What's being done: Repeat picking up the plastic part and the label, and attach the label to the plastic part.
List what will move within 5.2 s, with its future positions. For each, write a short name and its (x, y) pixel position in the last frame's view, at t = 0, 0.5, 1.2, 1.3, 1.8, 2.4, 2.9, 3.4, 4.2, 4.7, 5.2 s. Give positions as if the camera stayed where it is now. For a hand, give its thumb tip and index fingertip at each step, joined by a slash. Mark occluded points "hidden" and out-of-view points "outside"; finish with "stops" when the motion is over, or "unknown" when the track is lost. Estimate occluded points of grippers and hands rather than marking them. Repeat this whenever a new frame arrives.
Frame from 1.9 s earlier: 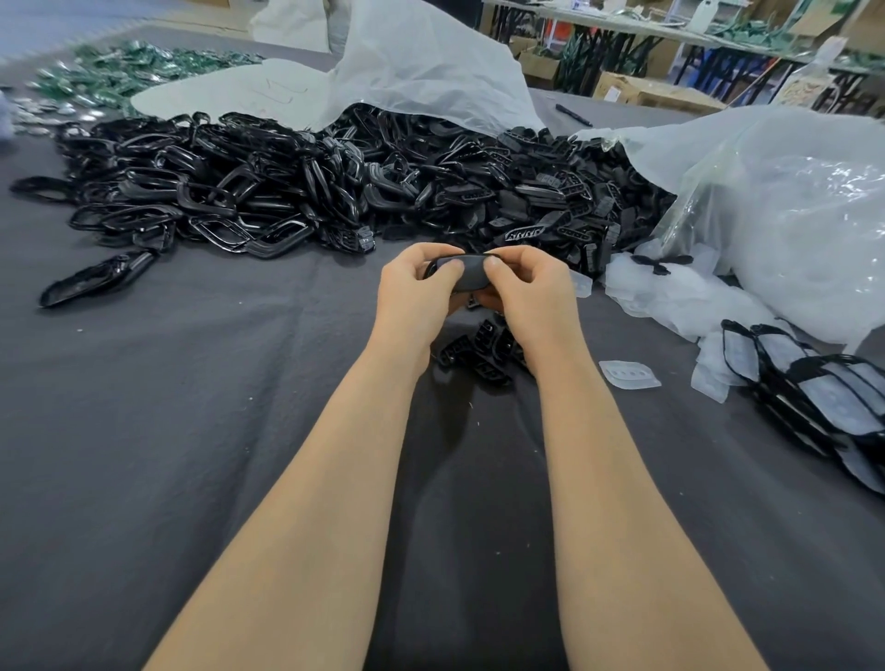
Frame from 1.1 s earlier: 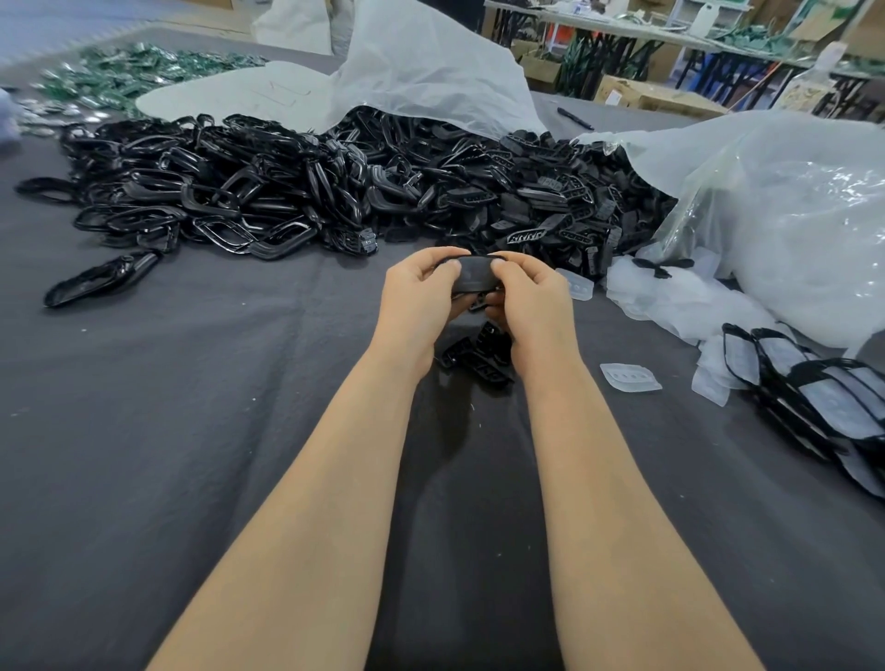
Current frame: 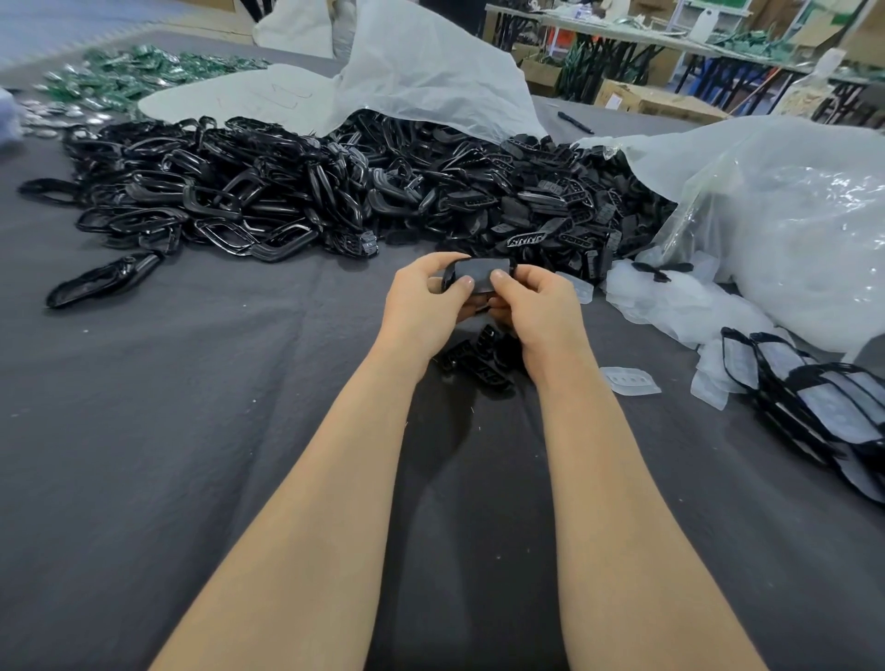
black plastic part with label: (477, 275) (472, 276) (477, 278) (478, 278) (477, 280) (474, 283) (472, 282) (460, 281) (471, 280) (466, 280) (473, 281)
left hand: (467, 282)/(473, 257) (468, 283)/(473, 258) (459, 288)/(466, 256) (463, 287)/(467, 256) (467, 286)/(471, 257) (459, 275)/(472, 265) (453, 269)/(461, 268) (459, 269)/(462, 260) (454, 275)/(456, 267) (461, 278)/(453, 266) (459, 280)/(459, 269)

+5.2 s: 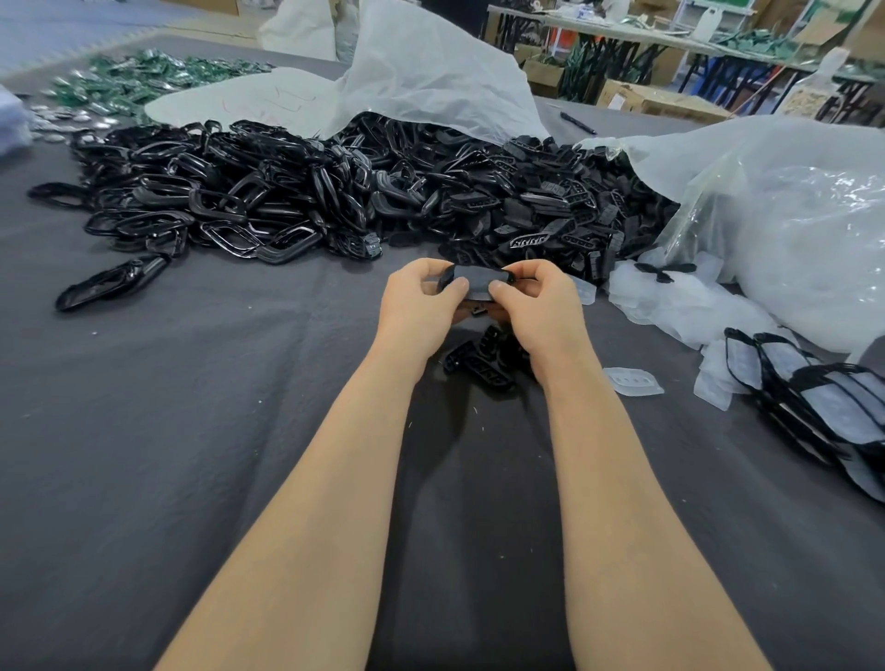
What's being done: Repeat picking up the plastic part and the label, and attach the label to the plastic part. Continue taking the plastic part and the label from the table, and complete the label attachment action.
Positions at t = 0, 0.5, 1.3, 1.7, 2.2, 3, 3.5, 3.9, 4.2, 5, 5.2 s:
black plastic part with label: (476, 282) (474, 280) (485, 278) (741, 290) outside (839, 398) stops
black oval plastic frame: hidden hidden hidden hidden hidden hidden hidden (404, 248) (439, 254) (466, 272) (463, 275)
black oval plastic frame: hidden hidden hidden hidden hidden hidden hidden (334, 230) (376, 246) (353, 297) (353, 297)
left hand: (462, 282)/(462, 271) (471, 284)/(463, 268) (460, 276)/(459, 267) (688, 271)/(675, 267) (828, 362)/(793, 342) (345, 246)/(342, 232) (300, 252)/(294, 237) (337, 245)/(337, 241) (383, 245)/(387, 241) (469, 268)/(462, 247) (471, 277)/(469, 264)
right hand: (491, 284)/(500, 272) (489, 289)/(497, 270) (506, 284)/(506, 271) (736, 296)/(731, 300) (876, 396)/outside (389, 269)/(377, 253) (330, 276)/(330, 246) (410, 254)/(424, 229) (445, 260)/(450, 259) (478, 267)/(475, 258) (478, 269)/(466, 247)

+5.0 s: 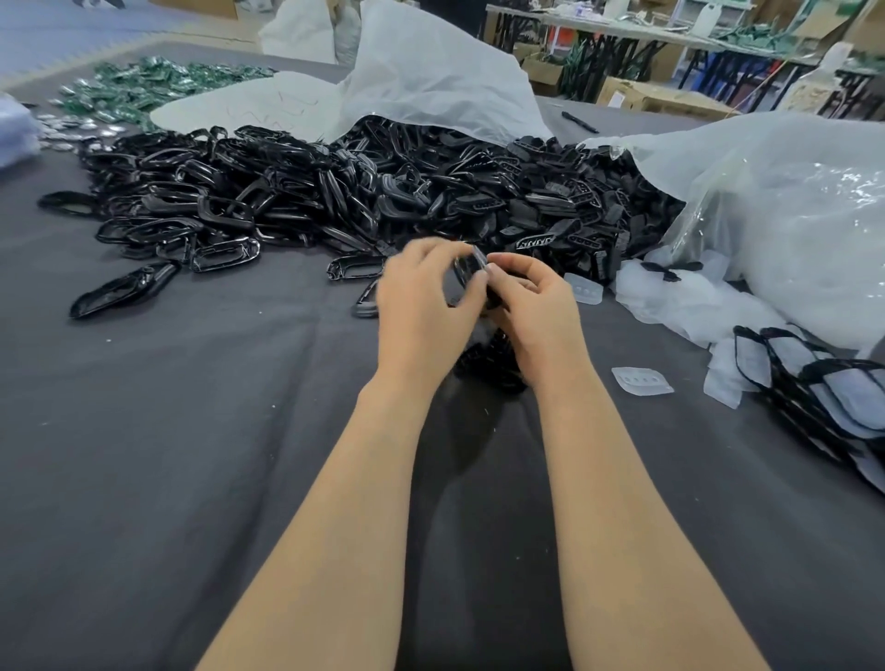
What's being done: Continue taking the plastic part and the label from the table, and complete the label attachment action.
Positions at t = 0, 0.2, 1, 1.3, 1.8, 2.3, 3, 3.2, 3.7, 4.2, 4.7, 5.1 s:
black oval plastic frame: (474, 274) (471, 276) (445, 270) (446, 269) (448, 270) (469, 271) (472, 278) (470, 278) (473, 286) (462, 281) (462, 281) (458, 276)
black plastic insert: hidden hidden (502, 264) (509, 257) (504, 268) (472, 270) (476, 278) (476, 278) (476, 285) (468, 281) (468, 280) (463, 276)
translucent white label: (585, 289) (585, 289) (585, 289) (585, 289) (585, 289) (585, 289) (585, 289) (585, 289) (585, 289) (580, 287) (568, 256) (527, 262)
left hand: (477, 269)/(470, 249) (479, 279)/(476, 266) (420, 271)/(427, 258) (421, 272)/(426, 259) (426, 272)/(432, 258) (460, 274)/(460, 264) (463, 278)/(470, 274) (456, 275)/(468, 277) (467, 280)/(470, 285) (448, 279)/(450, 269) (448, 277)/(447, 268) (440, 272)/(436, 257)
right hand: (486, 268)/(483, 259) (485, 270)/(474, 249) (507, 271)/(503, 250) (508, 267)/(512, 254) (500, 278)/(507, 254) (487, 277)/(485, 262) (492, 277)/(496, 270) (489, 279)/(487, 275) (484, 280)/(492, 281) (543, 288)/(545, 293) (572, 261)/(575, 252) (523, 270)/(530, 252)

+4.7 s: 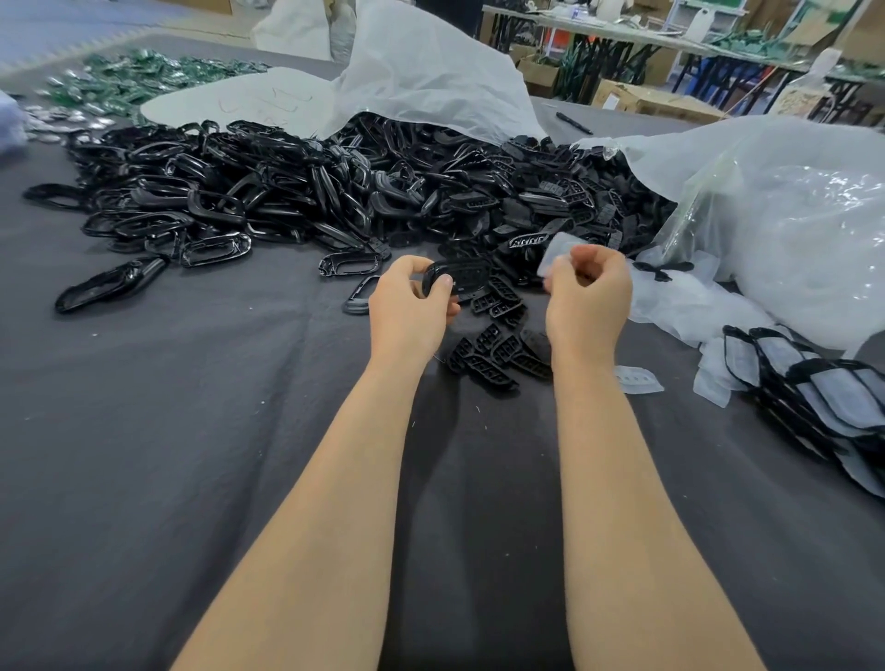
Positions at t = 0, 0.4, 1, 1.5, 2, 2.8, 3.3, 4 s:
black oval plastic frame: (455, 278) (450, 273) (449, 270) (447, 260) (457, 259) (486, 263) stops
black plastic insert: (460, 278) (456, 273) (455, 270) (452, 260) hidden hidden hidden hidden
translucent white label: (560, 255) (520, 260) (521, 244) (511, 268) (471, 264) (490, 262) stops
left hand: (441, 274)/(440, 265) (433, 269)/(429, 254) (432, 269)/(428, 254) (428, 267)/(422, 249) (437, 265)/(440, 245) (467, 270)/(467, 255) (467, 274)/(470, 257) (455, 259)/(473, 252)
right hand: (565, 260)/(567, 250) (515, 268)/(523, 251) (542, 231)/(524, 244) (521, 264)/(519, 252) (492, 259)/(493, 252) (506, 259)/(527, 248) (504, 264)/(509, 251) (501, 267)/(505, 256)

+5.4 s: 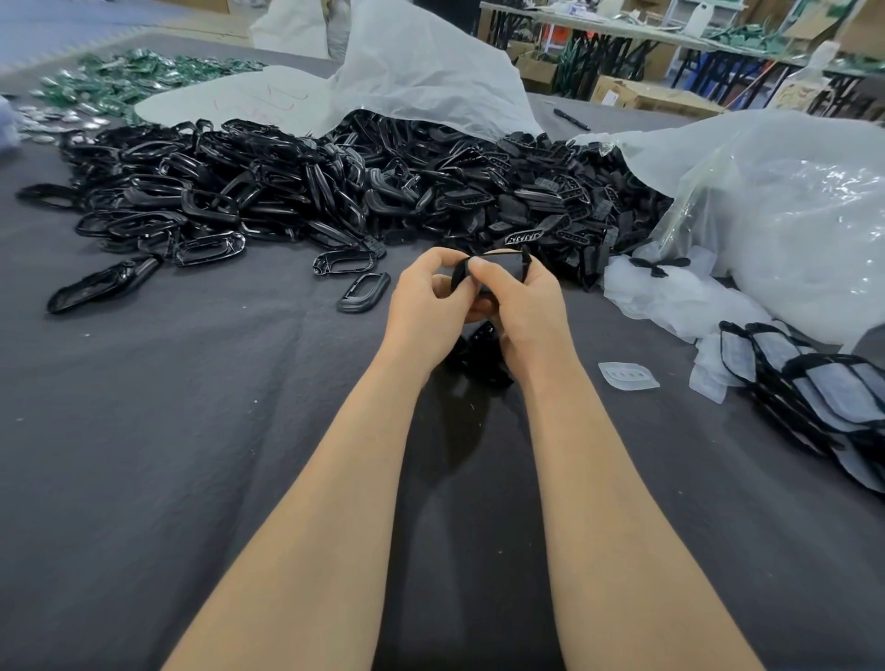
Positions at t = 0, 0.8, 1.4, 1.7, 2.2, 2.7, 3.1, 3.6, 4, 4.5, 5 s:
black oval plastic frame: (491, 270) (474, 267) (476, 272) (466, 271) (466, 271) (466, 274) (464, 277) (462, 278) (468, 271) (469, 274) (472, 279)
translucent white label: (498, 266) (476, 267) (476, 270) (469, 269) (469, 271) (469, 274) (467, 276) (464, 275) (471, 269) (472, 274) (475, 278)
left hand: (473, 278)/(477, 265) (456, 273)/(458, 256) (462, 276)/(460, 254) (451, 278)/(457, 258) (447, 277)/(466, 255) (448, 267)/(451, 255) (447, 267)/(457, 266) (461, 285)/(457, 271) (446, 276)/(445, 266) (447, 276)/(451, 254) (457, 272)/(457, 260)
right hand: (470, 268)/(474, 262) (498, 263)/(484, 256) (497, 265)/(485, 266) (483, 276)/(477, 268) (493, 277)/(476, 273) (481, 276)/(474, 274) (487, 273)/(474, 276) (479, 285)/(472, 274) (489, 281)/(478, 270) (496, 273)/(484, 272) (500, 266)/(493, 268)

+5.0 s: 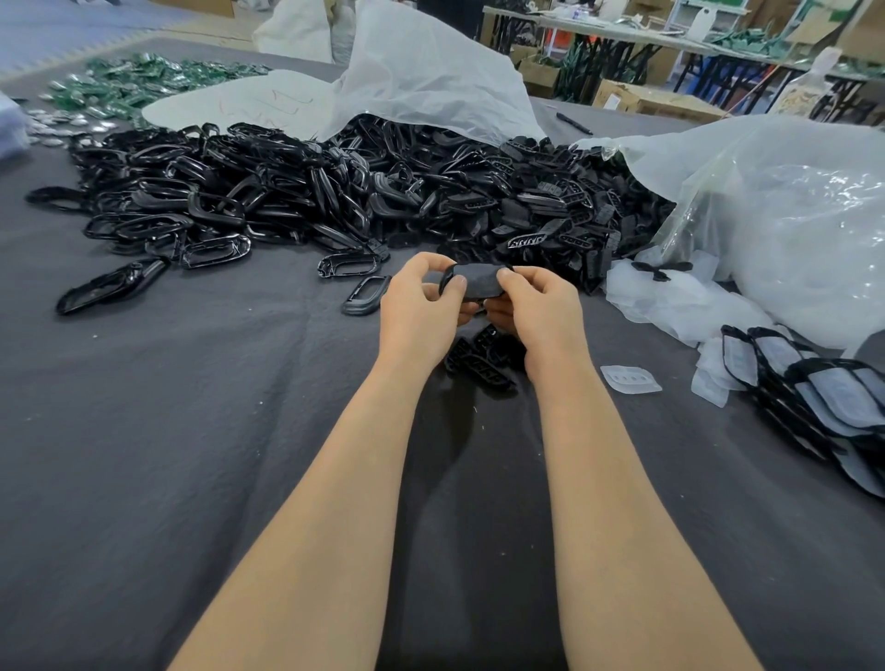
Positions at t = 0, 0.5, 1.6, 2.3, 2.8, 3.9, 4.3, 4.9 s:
black oval plastic frame: (474, 282) (469, 285) (463, 284) (466, 282) (465, 282) (466, 282) (474, 282) (776, 346)
translucent white label: (477, 281) (471, 285) (466, 284) (468, 280) (468, 281) (469, 282) (475, 281) (781, 349)
left hand: (459, 275)/(460, 264) (452, 274)/(455, 270) (440, 271)/(461, 258) (450, 284)/(452, 262) (458, 282)/(455, 267) (448, 286)/(455, 258) (460, 287)/(451, 271) (757, 328)/(742, 321)
right hand: (502, 270)/(495, 272) (488, 273)/(484, 272) (485, 273)/(480, 275) (486, 282)/(485, 275) (475, 282)/(478, 273) (485, 283)/(488, 277) (488, 285)/(493, 273) (811, 357)/(811, 358)

